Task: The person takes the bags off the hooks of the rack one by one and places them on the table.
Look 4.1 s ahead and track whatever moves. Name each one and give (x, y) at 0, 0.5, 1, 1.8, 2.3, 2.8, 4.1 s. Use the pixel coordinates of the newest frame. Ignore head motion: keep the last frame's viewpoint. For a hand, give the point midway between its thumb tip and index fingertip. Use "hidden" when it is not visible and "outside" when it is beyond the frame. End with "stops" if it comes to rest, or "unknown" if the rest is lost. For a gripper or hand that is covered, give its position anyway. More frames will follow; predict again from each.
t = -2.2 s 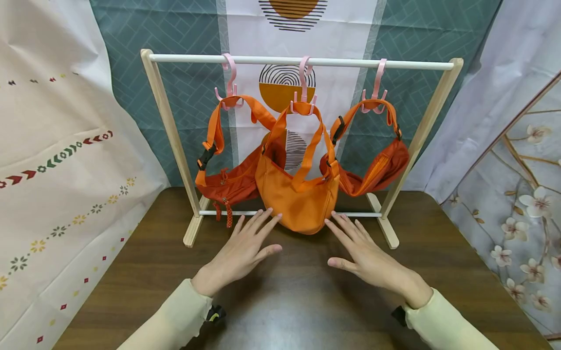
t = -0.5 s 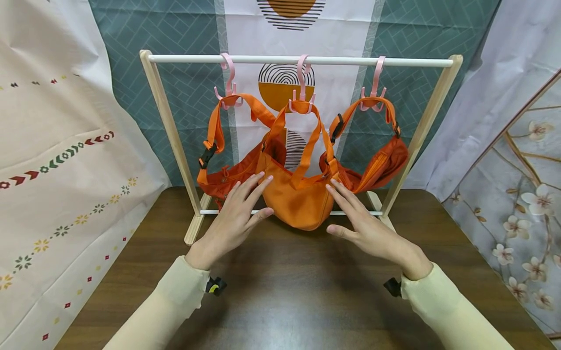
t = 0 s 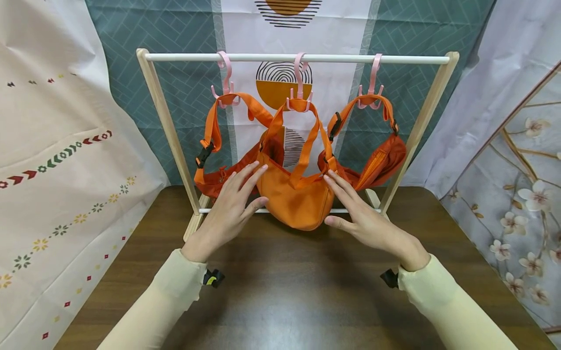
left hand: (265, 183) (263, 173) (260, 168) (250, 130) (242, 114) (239, 95) (237, 58)
right hand: (322, 198) (319, 189) (314, 183) (304, 166) (297, 156) unknown

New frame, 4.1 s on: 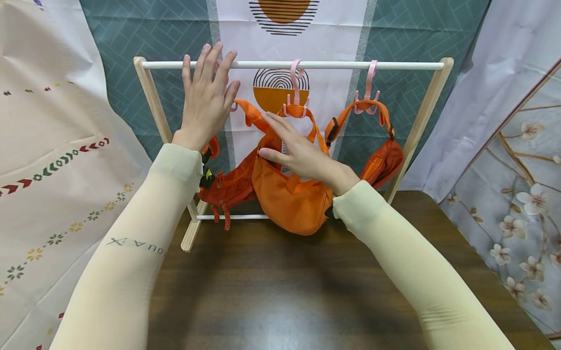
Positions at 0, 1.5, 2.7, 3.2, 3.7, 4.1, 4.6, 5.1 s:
dark orange waist bag: (231, 187) (226, 186) (235, 195) (228, 201) stops
left hand: (233, 65) (231, 65) (231, 64) (229, 61) (208, 82) (208, 160) (209, 196) (214, 207)
right hand: (258, 132) (236, 109) (229, 103) (224, 107) stops

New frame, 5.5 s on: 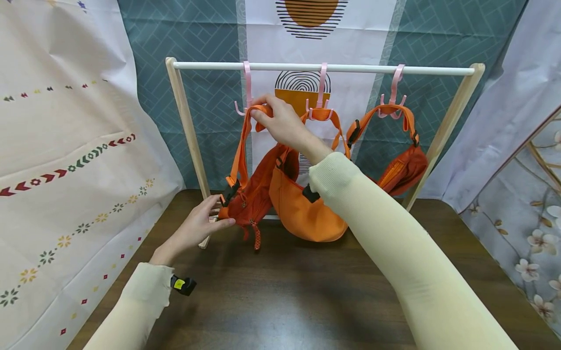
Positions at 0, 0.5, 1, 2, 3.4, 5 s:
dark orange waist bag: (252, 198) (234, 193) (219, 193) (207, 214) (216, 227) (197, 247)
left hand: (229, 208) (195, 190) (163, 159) (167, 133) (165, 167) (147, 219)
right hand: (248, 110) (257, 116) (254, 133) (254, 211) (270, 222) (249, 237)

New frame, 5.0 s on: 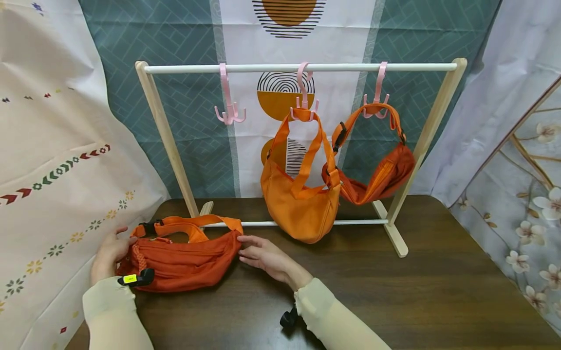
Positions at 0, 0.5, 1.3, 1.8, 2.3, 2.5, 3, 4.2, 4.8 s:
dark orange waist bag: (180, 262) (175, 267) (159, 282) stops
right hand: (236, 247) (238, 242) (259, 216) (289, 198) (300, 194) (304, 194) (314, 189) (332, 174) (333, 157)

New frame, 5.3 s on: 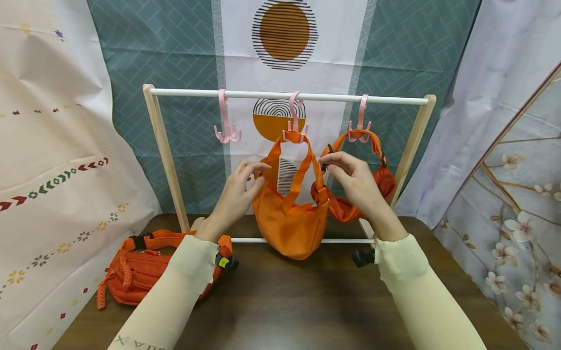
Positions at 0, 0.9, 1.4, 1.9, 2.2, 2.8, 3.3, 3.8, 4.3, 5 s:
bright orange crescent shoulder bag: (291, 225) (291, 225) (291, 225) (291, 225) (291, 225) (290, 225) (287, 227) (280, 223) (286, 229) (268, 237)
left hand: (264, 174) (270, 157) (271, 154) (275, 147) (275, 150) (274, 158) (275, 153) (284, 126) (288, 123) (273, 135)
right hand: (321, 163) (315, 127) (303, 114) (291, 102) (285, 100) (286, 99) (287, 98) (288, 98) (287, 98) (303, 95)

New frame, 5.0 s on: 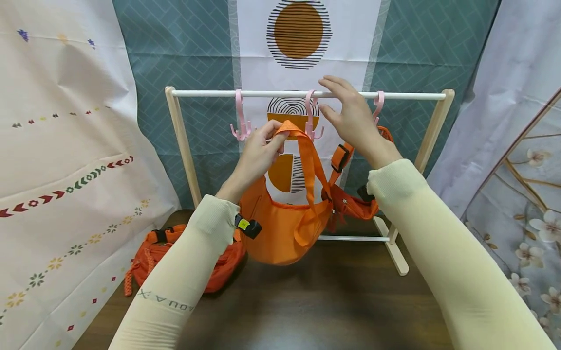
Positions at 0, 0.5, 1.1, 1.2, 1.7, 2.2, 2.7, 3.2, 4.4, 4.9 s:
bright orange crescent shoulder bag: (282, 229) (276, 239) (278, 235) (276, 237) (293, 226) (311, 212) (321, 209) (321, 220) (306, 250) (309, 261)
left hand: (287, 133) (281, 138) (279, 133) (276, 134) (243, 159) (248, 192) (257, 208) (250, 205) (243, 209) (251, 219)
right hand: (316, 93) (333, 161) (317, 207) (316, 211) (340, 184) (342, 150) (345, 145) (365, 160) (370, 212) (360, 228)

